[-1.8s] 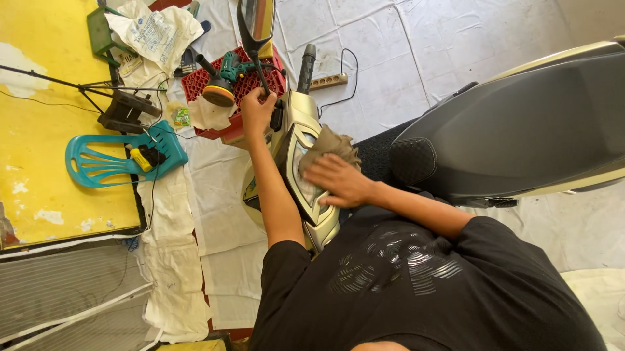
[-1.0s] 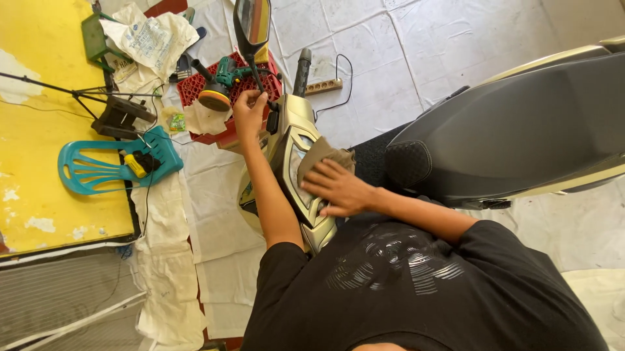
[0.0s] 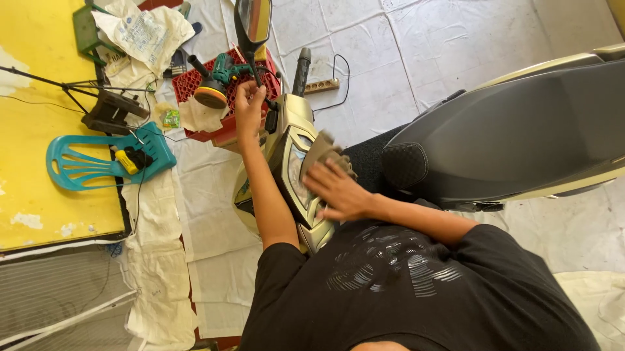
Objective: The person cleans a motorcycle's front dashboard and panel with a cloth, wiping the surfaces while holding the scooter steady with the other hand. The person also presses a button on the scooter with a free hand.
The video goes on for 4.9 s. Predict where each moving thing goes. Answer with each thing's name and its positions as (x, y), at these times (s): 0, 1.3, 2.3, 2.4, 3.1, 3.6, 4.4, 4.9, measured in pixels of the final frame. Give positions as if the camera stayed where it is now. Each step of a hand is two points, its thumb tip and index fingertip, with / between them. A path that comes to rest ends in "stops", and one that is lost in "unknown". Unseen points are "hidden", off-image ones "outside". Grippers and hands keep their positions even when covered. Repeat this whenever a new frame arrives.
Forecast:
left hand: (262, 88)/(256, 85) (263, 90)/(254, 76) (266, 95)/(255, 76) (265, 94)/(255, 77) (263, 95)/(266, 91) stops
right hand: (317, 215)/(304, 177) (315, 212)/(301, 177) (310, 204)/(302, 170) (318, 230)/(298, 201) (312, 232)/(294, 199) (303, 215)/(290, 186) (297, 205)/(288, 177) (311, 210)/(295, 200)

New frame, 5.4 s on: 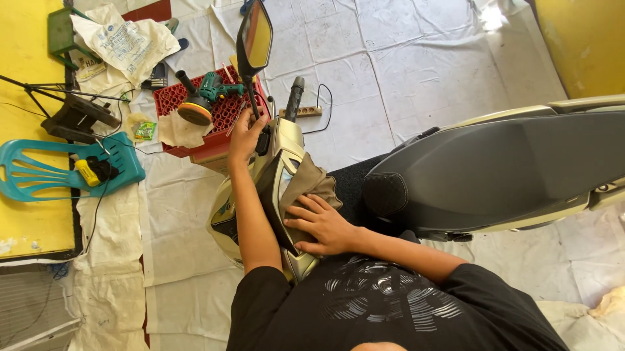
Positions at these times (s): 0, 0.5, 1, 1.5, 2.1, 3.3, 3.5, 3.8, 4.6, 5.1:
olive-brown cleaning cloth: (309, 188) (307, 183) (307, 179) (307, 180) (310, 179) (308, 187) (310, 184) (310, 189) (318, 185) (319, 200)
right hand: (299, 246)/(285, 221) (293, 239)/(284, 209) (290, 215)/(283, 206) (300, 238)/(285, 224) (292, 215)/(285, 201) (293, 237)/(282, 203) (297, 230)/(281, 204) (303, 245)/(286, 218) (308, 238)/(298, 204) (314, 256)/(299, 217)

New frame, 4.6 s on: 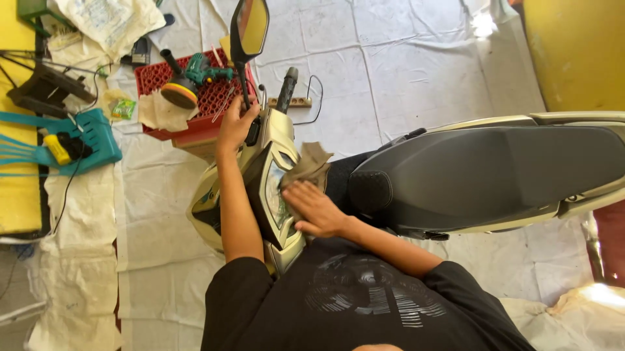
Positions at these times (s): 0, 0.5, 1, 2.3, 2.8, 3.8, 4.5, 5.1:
olive-brown cleaning cloth: (307, 172) (308, 187) (304, 171) (292, 186) (300, 189) (302, 183) (310, 183) (312, 183)
left hand: (257, 106)/(254, 100) (253, 107)/(253, 100) (263, 111)/(260, 103) (261, 109)/(259, 109) stops
right hand: (295, 224)/(286, 190) (300, 243)/(286, 203) (290, 221)/(279, 181) (289, 216)/(268, 201) (289, 216)/(273, 198) (300, 209)/(284, 197) (302, 212)/(290, 194) (297, 209)/(283, 196)

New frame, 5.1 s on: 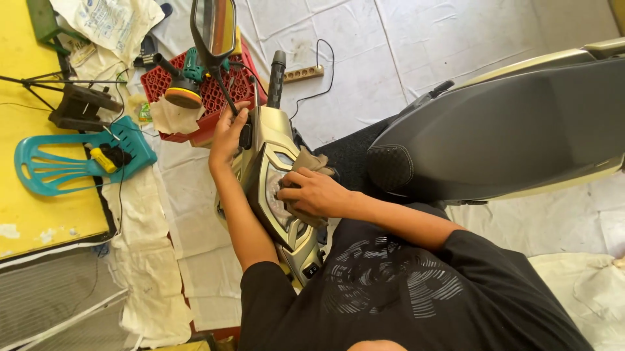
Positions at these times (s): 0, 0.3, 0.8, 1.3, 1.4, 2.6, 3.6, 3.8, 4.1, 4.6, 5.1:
left hand: (245, 110)/(249, 104) (246, 112)/(250, 106) (250, 111)/(254, 105) (252, 111)/(255, 105) (256, 111)/(258, 105) (258, 109)/(246, 106) (254, 112)/(249, 106) stops
right hand: (295, 207)/(279, 196) (297, 213)/(276, 200) (294, 226)/(269, 202) (297, 233)/(277, 199) (290, 229)/(276, 188) (310, 240)/(286, 205) (297, 222)/(282, 188) (306, 229)/(287, 202) (309, 240)/(288, 212) (303, 218)/(288, 184) (300, 221)/(281, 193)

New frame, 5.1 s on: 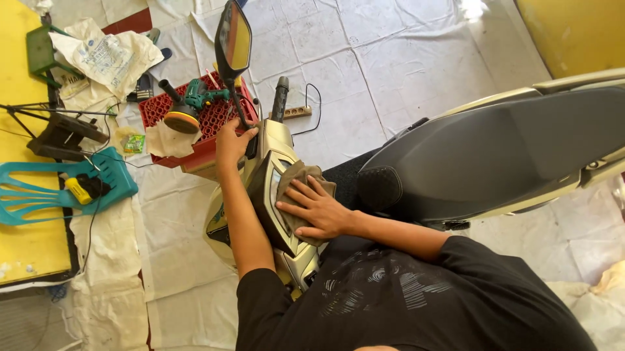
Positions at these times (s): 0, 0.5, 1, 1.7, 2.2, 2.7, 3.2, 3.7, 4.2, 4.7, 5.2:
olive-brown cleaning cloth: (304, 188) (297, 192) (300, 190) (300, 190) (294, 178) (294, 193) (299, 188) (297, 179) (301, 175) (309, 180) (305, 184)
left hand: (255, 129)/(250, 124) (253, 129)/(249, 125) (254, 131)/(248, 127) (249, 132)/(247, 125) (249, 123)/(236, 129) (249, 133)/(243, 123) (248, 134)/(242, 136) (246, 128)/(240, 129) (255, 129)/(244, 136) (254, 129)/(249, 124) (248, 123)/(246, 118)
right hand: (296, 232)/(279, 203) (296, 250)/(276, 223) (292, 230)/(279, 197) (289, 237)/(275, 202) (281, 208)/(273, 173) (284, 250)/(266, 219) (290, 249)/(270, 222) (295, 238)/(270, 208) (288, 218)/(271, 186) (288, 216)/(279, 184) (291, 236)/(278, 203)

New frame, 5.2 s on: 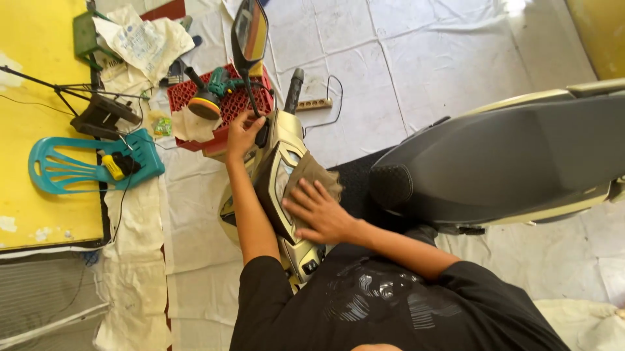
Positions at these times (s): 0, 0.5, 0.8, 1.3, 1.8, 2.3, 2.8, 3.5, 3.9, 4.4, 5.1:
left hand: (263, 119)/(262, 113) (257, 116)/(252, 106) (261, 120)/(259, 110) (264, 125)/(263, 109) (264, 123)/(263, 109) (262, 118)/(252, 98) (268, 117)/(259, 118) (266, 118)/(262, 114) (265, 122)/(263, 114) (266, 117)/(257, 120) (265, 122)/(264, 113)
right hand: (295, 233)/(284, 199) (293, 230)/(279, 195) (290, 236)/(276, 205) (288, 217)/(283, 179) (297, 243)/(282, 207) (299, 216)/(289, 182) (301, 244)/(283, 215) (302, 241)/(283, 213) (301, 234)/(285, 206) (299, 224)/(288, 189) (299, 220)/(290, 185)

